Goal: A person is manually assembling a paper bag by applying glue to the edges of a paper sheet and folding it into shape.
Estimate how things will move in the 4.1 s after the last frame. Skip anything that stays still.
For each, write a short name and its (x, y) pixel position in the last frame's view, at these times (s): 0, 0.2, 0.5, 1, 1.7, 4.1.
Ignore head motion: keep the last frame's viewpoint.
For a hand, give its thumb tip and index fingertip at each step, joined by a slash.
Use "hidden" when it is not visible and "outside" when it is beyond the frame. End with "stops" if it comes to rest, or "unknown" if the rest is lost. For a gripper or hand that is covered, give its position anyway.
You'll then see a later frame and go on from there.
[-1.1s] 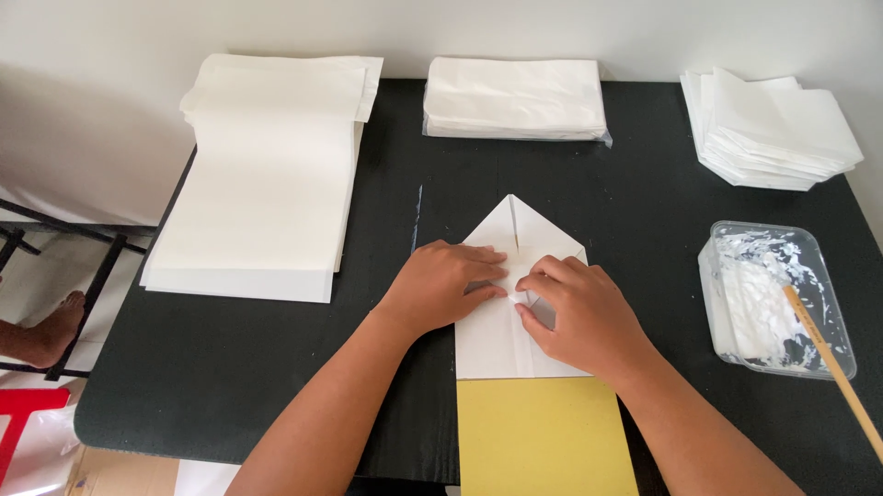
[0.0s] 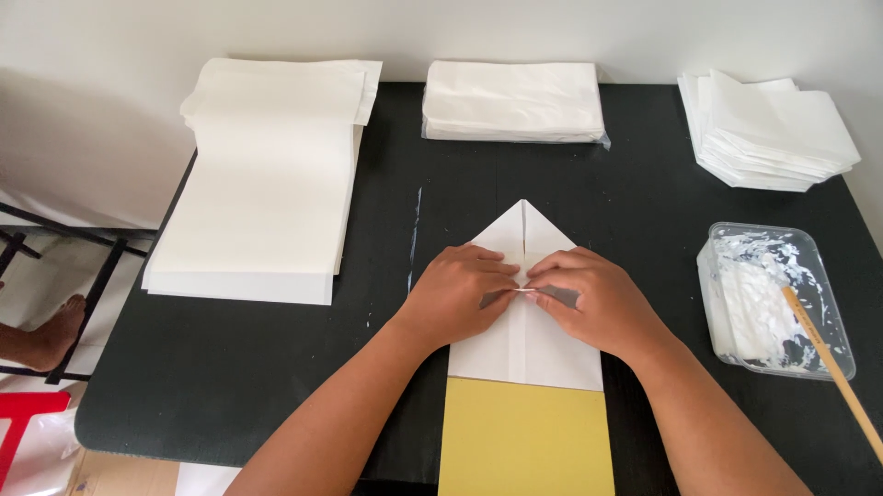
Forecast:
left hand: (513, 295)/(520, 286) (512, 294)/(515, 280) (512, 285)/(517, 267) (506, 284)/(517, 266) (494, 293)/(505, 287) (490, 277)/(520, 265)
right hand: (535, 295)/(530, 293) (535, 286)/(533, 290) (536, 277)/(532, 277) (539, 279)/(534, 278) (537, 270)/(530, 259) unknown

